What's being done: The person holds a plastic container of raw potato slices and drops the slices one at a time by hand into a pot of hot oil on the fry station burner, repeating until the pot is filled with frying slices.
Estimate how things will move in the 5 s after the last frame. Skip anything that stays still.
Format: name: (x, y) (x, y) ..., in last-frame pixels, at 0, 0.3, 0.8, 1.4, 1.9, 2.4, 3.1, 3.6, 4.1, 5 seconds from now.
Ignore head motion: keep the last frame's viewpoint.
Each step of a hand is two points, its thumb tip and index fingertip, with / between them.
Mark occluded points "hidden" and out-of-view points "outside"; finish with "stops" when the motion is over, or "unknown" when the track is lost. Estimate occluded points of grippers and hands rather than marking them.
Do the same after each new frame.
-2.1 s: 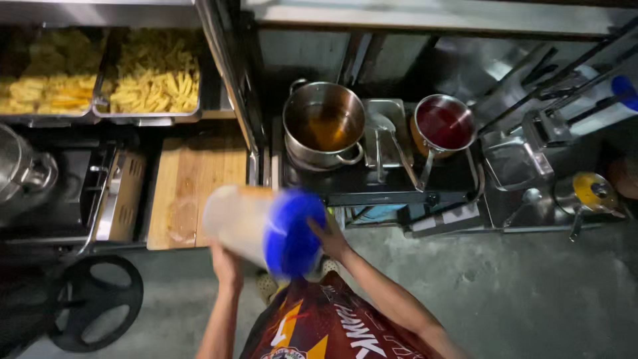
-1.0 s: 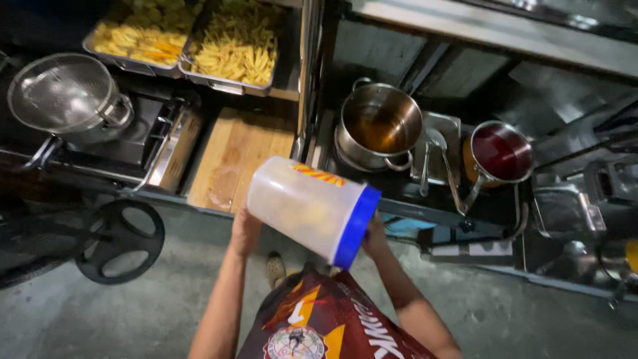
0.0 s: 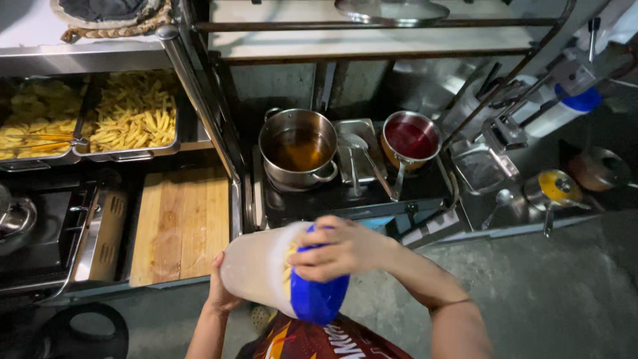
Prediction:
translucent plastic container: (267, 267) (258, 272) (245, 276) (250, 262) (222, 230) (165, 239) (175, 245) (177, 248) (185, 285) (192, 297)
blue plastic lid: (320, 277) (379, 165) (482, 55) (440, 24) stops
round potato slice: hidden hidden hidden hidden hidden hidden hidden (202, 230) (293, 138) (304, 140)
left hand: (219, 254)/(247, 246) (195, 274)/(228, 259) (189, 288)/(214, 264) (191, 288)/(214, 261) (142, 247)/(169, 222) (102, 254)/(126, 223) (113, 281)/(128, 245) (117, 284)/(130, 251) (138, 320)/(143, 288) (150, 339)/(153, 306)
right hand: (319, 263)/(307, 264) (401, 155)/(400, 139) (488, 79)/(495, 71) (434, 83)/(445, 63) (274, 215)/(264, 211) (222, 236)/(221, 221) (204, 235)/(195, 234) (211, 231)/(206, 229) (296, 135)/(294, 133) (302, 134)/(301, 134)

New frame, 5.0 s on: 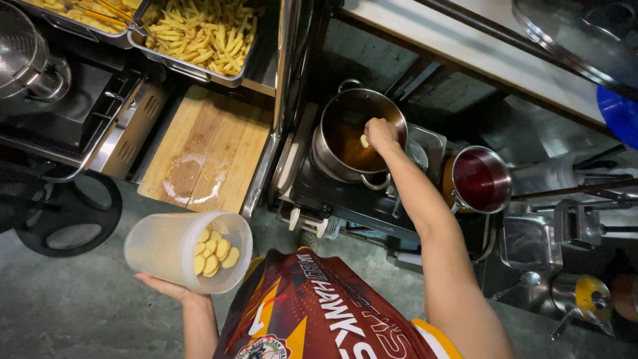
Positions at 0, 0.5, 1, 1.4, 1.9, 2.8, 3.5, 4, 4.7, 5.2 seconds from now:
translucent plastic container: (189, 251) (191, 246) (193, 241) (212, 213) (210, 209) (210, 207) (209, 200) (216, 197) (208, 208) (199, 225)
round potato slice: hidden hidden hidden hidden hidden hidden hidden (245, 203) (251, 214) (332, 145)
right hand: (367, 133)/(365, 133) (368, 132)/(367, 134) (352, 139)/(352, 134) (248, 222)/(241, 214) (226, 203)/(220, 194) (339, 157)/(334, 154) (228, 217)/(223, 210) (256, 210)/(244, 204) (262, 216)/(260, 209) (329, 141)/(336, 138)

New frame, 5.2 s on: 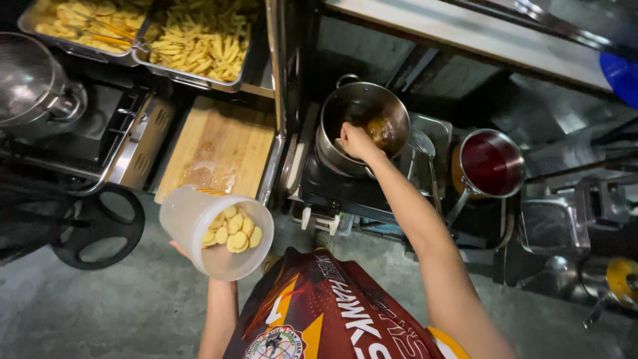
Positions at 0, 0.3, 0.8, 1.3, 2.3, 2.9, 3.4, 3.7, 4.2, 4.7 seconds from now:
translucent plastic container: (217, 231) (215, 230) (222, 207) (226, 205) (227, 207) (224, 211) (223, 220) (220, 222) (226, 209) (233, 198)
round potato slice: hidden hidden hidden hidden (251, 205) (259, 227) (356, 126) (369, 123) hidden hidden
left hand: (170, 245)/(190, 209) (169, 244)/(193, 206) (164, 224)/(181, 193) (166, 221)/(185, 188) (170, 220)/(189, 188) (171, 227)/(186, 197) (171, 239)/(184, 207) (169, 241)/(183, 208) (167, 228)/(183, 196) (174, 212)/(194, 180)
right hand: (336, 138)/(342, 135) (340, 132)/(346, 127) (258, 224)/(252, 206) (258, 223)/(248, 210) (253, 231)/(244, 229) (265, 224)/(259, 221) (363, 125)/(357, 120) (367, 120)/(364, 114) (311, 169)/(307, 162) (251, 210)/(242, 196)

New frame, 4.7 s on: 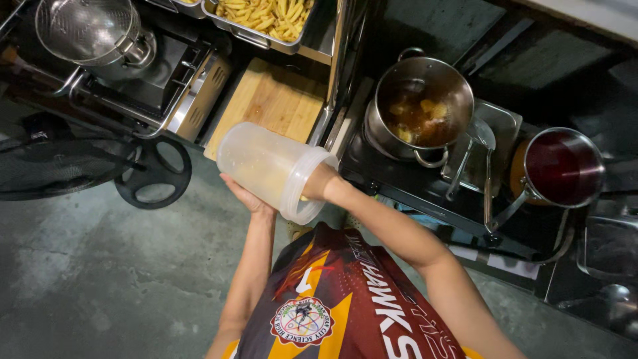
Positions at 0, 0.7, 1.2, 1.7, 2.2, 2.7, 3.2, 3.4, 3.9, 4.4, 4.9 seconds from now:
translucent plastic container: (276, 171) (277, 169) (280, 169) (280, 172) (279, 171) (266, 179) (263, 184) (264, 180) (276, 169) stops
small stack of potato slices: hidden hidden hidden hidden (302, 186) (399, 119) (429, 124) (431, 124) (437, 124) stops
left hand: (220, 176)/(242, 147) (220, 173)/(241, 147) (223, 171)/(243, 145) (225, 175)/(242, 151) (224, 178)/(242, 153) (215, 188)/(232, 158) (213, 195)/(231, 164) (215, 191)/(231, 160) (220, 177)/(240, 148) stops
right hand: (291, 185)/(285, 170) (308, 185)/(298, 177) (300, 184)/(295, 169) (315, 189)/(307, 180) (313, 200)/(307, 195) (404, 120)/(403, 116) (434, 121)/(430, 118) (432, 126)/(432, 116) (313, 190)/(307, 175) (306, 187)/(297, 177) (310, 194)/(305, 186)

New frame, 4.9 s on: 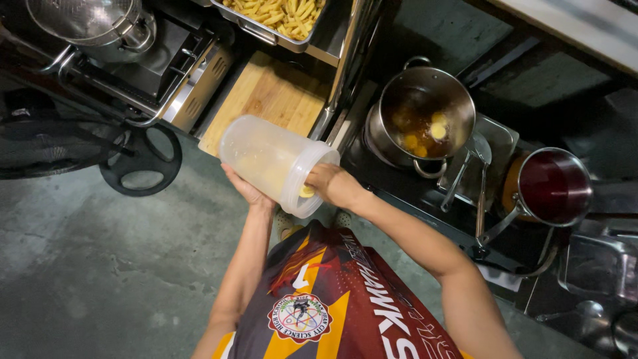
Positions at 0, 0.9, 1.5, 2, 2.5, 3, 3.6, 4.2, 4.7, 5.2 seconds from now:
translucent plastic container: (278, 165) (271, 170) (268, 173) (268, 166) (282, 165) (260, 167) (279, 159) (278, 163) (275, 165) (266, 169)
round potato slice: hidden (339, 172) (439, 111) hidden hidden hidden hidden hidden hidden hidden
round potato slice: hidden hidden hidden hidden hidden (370, 144) (427, 147) hidden hidden hidden
left hand: (221, 166)/(243, 141) (219, 173)/(239, 145) (216, 177)/(237, 147) (210, 172)/(232, 143) (223, 164)/(244, 139) (211, 173)/(229, 145) (219, 163)/(243, 134) (220, 165)/(240, 137) (219, 168)/(240, 140) (213, 175)/(232, 145)
right hand: (309, 189)/(305, 181) (350, 171)/(347, 168) (434, 109)/(440, 105) (394, 127)/(391, 120) (300, 196)/(288, 180) (380, 154)/(381, 147) (300, 190)/(301, 177) (281, 186)/(281, 174) (292, 188)/(289, 175) (336, 175)/(333, 168)

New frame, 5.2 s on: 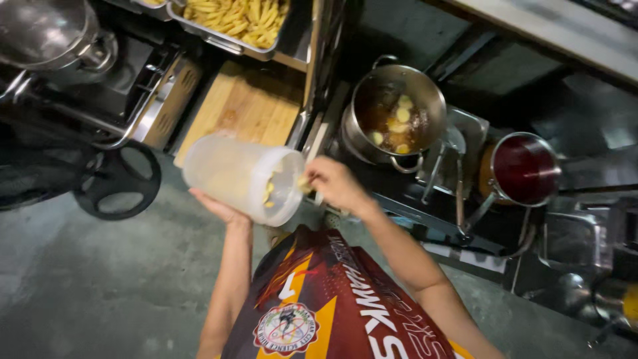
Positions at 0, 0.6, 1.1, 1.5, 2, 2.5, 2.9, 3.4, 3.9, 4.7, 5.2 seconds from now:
translucent plastic container: (244, 179) (239, 184) (241, 175) (257, 165) (254, 168) (252, 173) (256, 174) (256, 177) (241, 183) (243, 179) (250, 169)
round potato slice: (304, 183) (386, 102) hidden hidden hidden hidden hidden hidden hidden hidden hidden
left hand: (190, 191)/(207, 159) (185, 198)/(199, 164) (185, 188)/(203, 158) (196, 171)/(217, 143) (194, 174)/(215, 145) (193, 180)/(214, 152) (197, 180)/(219, 151) (200, 182)/(219, 153) (187, 194)/(204, 163) (185, 191)/(202, 161) (195, 174)/(216, 144)
right hand: (315, 179)/(311, 172) (387, 101)/(389, 95) (339, 144)/(335, 137) (271, 177)/(263, 164) (265, 177)/(258, 166) (283, 184)/(276, 180) (283, 182)/(271, 174) (290, 188)/(280, 180) (396, 122)/(396, 114) (403, 129)/(401, 124) (284, 187)/(271, 170)

